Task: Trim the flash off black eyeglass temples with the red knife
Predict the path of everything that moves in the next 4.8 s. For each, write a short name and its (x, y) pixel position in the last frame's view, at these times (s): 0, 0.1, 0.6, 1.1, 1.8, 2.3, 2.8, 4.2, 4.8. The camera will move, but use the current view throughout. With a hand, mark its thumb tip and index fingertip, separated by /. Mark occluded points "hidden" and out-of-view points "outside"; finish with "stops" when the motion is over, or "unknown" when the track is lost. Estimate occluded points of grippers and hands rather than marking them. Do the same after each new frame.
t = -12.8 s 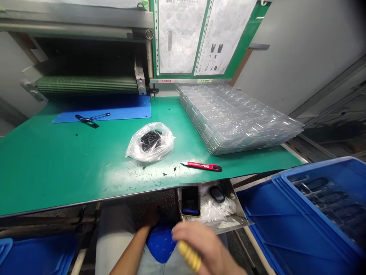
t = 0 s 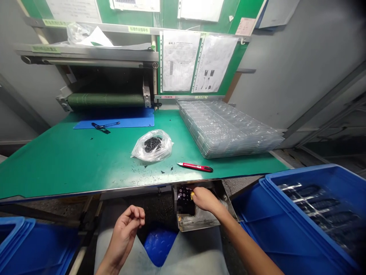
black eyeglass temple: (110, 125) (110, 125) (110, 125) (110, 125) (110, 125) (110, 125) (108, 124) (157, 197) (147, 188)
black eyeglass temple: (101, 128) (101, 128) (101, 128) (101, 128) (101, 128) (101, 128) (99, 130) (111, 145) (111, 145)
left hand: (143, 217)/(135, 218) (143, 218)/(135, 219) (147, 232)/(138, 226) (143, 241)/(136, 236) (138, 229)/(132, 224) (109, 203)/(103, 201) (109, 122)/(104, 120) (149, 183)/(154, 187) (150, 177)/(149, 175)
right hand: (188, 197)/(192, 196) (187, 196)/(190, 194) (190, 199)/(190, 196) (189, 198)/(188, 194) (191, 195)/(193, 194) (199, 194)/(190, 191) unknown

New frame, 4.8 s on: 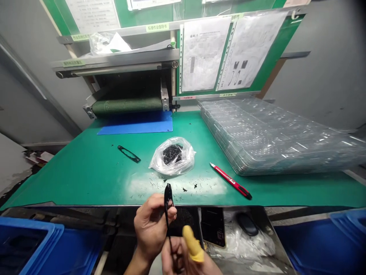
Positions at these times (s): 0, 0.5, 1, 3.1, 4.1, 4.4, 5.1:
smartphone with brown back: (213, 227) (213, 227) hidden (193, 116) stops
black eyeglass temple: (168, 218) (136, 232) (136, 239) hidden (155, 183) (161, 168) (174, 150)
left hand: (171, 204)/(170, 203) (147, 220)/(145, 215) (147, 223)/(144, 217) unknown
right hand: (185, 230)/(167, 261) (227, 224)/(229, 229) unknown

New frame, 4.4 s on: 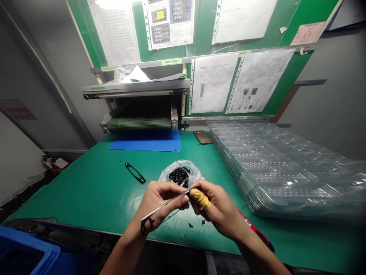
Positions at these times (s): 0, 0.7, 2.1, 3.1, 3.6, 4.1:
red utility knife: (253, 228) (253, 228) hidden (226, 202) (234, 251) (207, 271)
black eyeglass temple: (167, 207) (183, 183) (168, 178) (164, 208) (171, 259) outside
left hand: (191, 197)/(190, 197) (180, 172)/(177, 170) (181, 175)/(180, 173) (172, 192)/(178, 205) (183, 221)/(185, 258) (193, 248)/outside
right hand: (189, 193)/(190, 200) (186, 189)/(185, 198) (189, 176)/(190, 179) (217, 207)/(219, 205) (222, 259)/(212, 260) (218, 274)/outside

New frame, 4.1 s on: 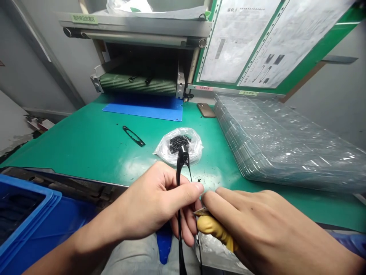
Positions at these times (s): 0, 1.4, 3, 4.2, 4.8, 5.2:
red utility knife: (205, 212) (233, 160) (217, 195) hidden hidden (224, 218)
black eyeglass temple: (186, 210) (186, 180) (198, 192) hidden hidden (233, 170)
black eyeglass temple: (134, 136) (134, 136) (134, 136) (144, 147) (165, 171) (186, 188)
left hand: (208, 188)/(201, 224) (212, 187)/(201, 213) (215, 206)/(215, 224) (137, 154)/(136, 154) (159, 207)/(159, 191) (160, 204)/(158, 189)
right hand: (227, 210)/(218, 228) (214, 157)/(215, 167) (232, 202)/(228, 209) unknown

